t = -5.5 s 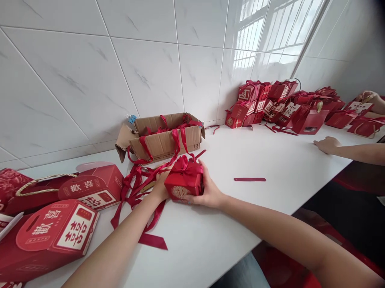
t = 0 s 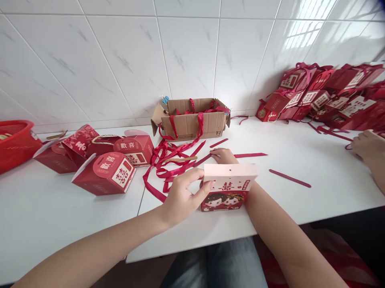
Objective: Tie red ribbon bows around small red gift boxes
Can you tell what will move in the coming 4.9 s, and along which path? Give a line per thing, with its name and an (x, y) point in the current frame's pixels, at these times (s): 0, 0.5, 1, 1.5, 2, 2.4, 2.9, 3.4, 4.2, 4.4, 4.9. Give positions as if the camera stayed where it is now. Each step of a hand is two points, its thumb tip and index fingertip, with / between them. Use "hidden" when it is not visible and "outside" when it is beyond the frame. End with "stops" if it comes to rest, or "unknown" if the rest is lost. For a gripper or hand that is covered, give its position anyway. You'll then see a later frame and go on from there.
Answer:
red and white cartoon couple gift box: (227, 188) (225, 191) (225, 191) (225, 191) (225, 191) (225, 191) (225, 191) (225, 191) (225, 193) (224, 193) (219, 196)
short red handle strap: (203, 160) (212, 140) (208, 140) (228, 142) (229, 143) (229, 153) (230, 161) (296, 136) (273, 240) (246, 235) (223, 217)
left hand: (210, 184)/(212, 180) (194, 151)/(196, 151) (207, 150)/(205, 151) (207, 150)/(208, 154) (210, 151)/(211, 154) (210, 151)/(211, 155) (212, 155)/(213, 159) (218, 150)/(223, 149) (220, 177)/(230, 166) (220, 174)/(226, 175) (218, 173)/(221, 182)
right hand: (214, 157)/(209, 155) (219, 146)/(216, 151) (207, 148)/(207, 149) (212, 151)/(213, 154) (212, 152)/(212, 155) (211, 151)/(207, 150) (212, 155)/(211, 159) (262, 130)/(263, 134) (248, 188)/(248, 191) (238, 188)/(236, 191) (234, 184)/(227, 183)

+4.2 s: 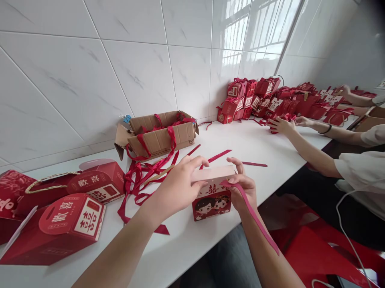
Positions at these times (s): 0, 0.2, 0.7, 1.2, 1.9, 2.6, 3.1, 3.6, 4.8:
red and white cartoon couple gift box: (212, 195) (211, 196) (208, 200) (207, 202) (207, 203) (207, 204) (210, 206) (224, 202) (224, 205)
short red handle strap: (256, 216) (238, 222) (216, 217) (216, 218) (207, 218) (199, 173) (207, 192) (218, 206) (219, 201)
left hand: (205, 182)/(210, 169) (204, 179)/(209, 179) (202, 179)/(207, 186) (203, 183)/(209, 191) (199, 183)/(203, 197) (207, 166)/(198, 142) (215, 177)/(206, 181) (213, 202)/(227, 200) (229, 201)/(236, 196)
right hand: (228, 183)/(229, 186) (222, 186)/(220, 190) (217, 184)/(212, 185) (217, 188)/(218, 182) (218, 186)/(218, 185) (214, 195)/(223, 194) (221, 205)/(232, 204) (227, 205)/(240, 204) (226, 210)/(241, 210)

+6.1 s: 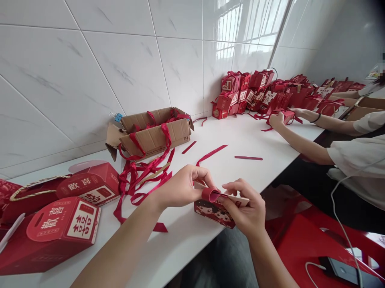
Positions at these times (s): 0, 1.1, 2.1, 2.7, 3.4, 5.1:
red and white cartoon couple gift box: (217, 208) (217, 208) (217, 205) (218, 204) (227, 193) (226, 124)
short red handle strap: (209, 194) (216, 188) (214, 184) (217, 179) (225, 167) (227, 111)
left hand: (221, 202)/(216, 195) (217, 193)/(222, 193) (218, 186)/(219, 190) (218, 188)/(221, 185) (220, 178)/(207, 159) (10, 238)/outside
right hand: (220, 195)/(224, 191) (223, 195)/(227, 194) (222, 190)/(225, 193) (221, 189)/(225, 191) (228, 201)/(231, 181) (229, 142)/(234, 136)

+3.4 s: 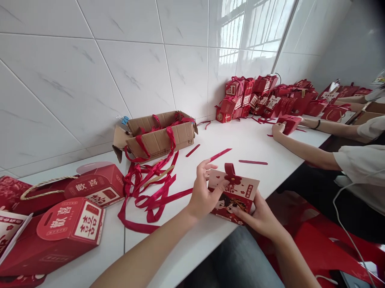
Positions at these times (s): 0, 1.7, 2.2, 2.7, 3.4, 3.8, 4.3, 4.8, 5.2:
red and white cartoon couple gift box: (232, 197) (230, 128) stops
red and white cartoon couple gift box: (10, 234) (10, 234) (122, 204) (176, 190) (188, 182) (185, 186) (183, 187) (192, 197) (211, 197)
short red handle strap: (230, 170) (231, 114) stops
left hand: (225, 181)/(212, 162) (21, 234)/outside unknown
right hand: (233, 205)/(236, 185) (233, 145)/(237, 139) (234, 145)/(235, 138) (199, 149)/(189, 140) (189, 168)/(188, 164) (190, 170)/(188, 163) (192, 166)/(191, 158) (197, 187)/(195, 185) (208, 162)/(211, 166)

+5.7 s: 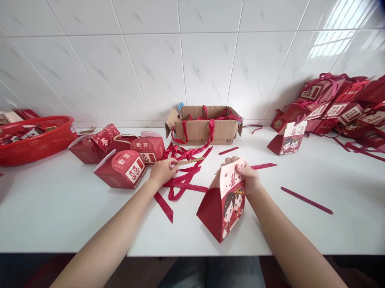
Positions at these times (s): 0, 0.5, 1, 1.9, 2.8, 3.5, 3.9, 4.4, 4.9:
red and white cartoon couple gift box: (225, 201) (217, 187) (207, 182) stops
short red handle strap with tan back: (187, 162) (186, 158) (212, 150) (216, 161) (212, 161) (216, 160) (212, 156) (211, 157) (207, 159)
left hand: (178, 166)/(177, 165) (174, 160)/(176, 162) (202, 150)/(203, 153) (212, 160)/(215, 162) (213, 156)/(215, 157) (216, 161)/(218, 158) (213, 155)/(215, 154) (211, 157)/(214, 157) (209, 160)/(213, 159)
right hand: (235, 166)/(239, 172) (226, 165)/(231, 172) (246, 152)/(222, 158) (216, 159)/(213, 159) (215, 158)/(213, 158) (218, 157)/(218, 160) (215, 157)/(214, 157) stops

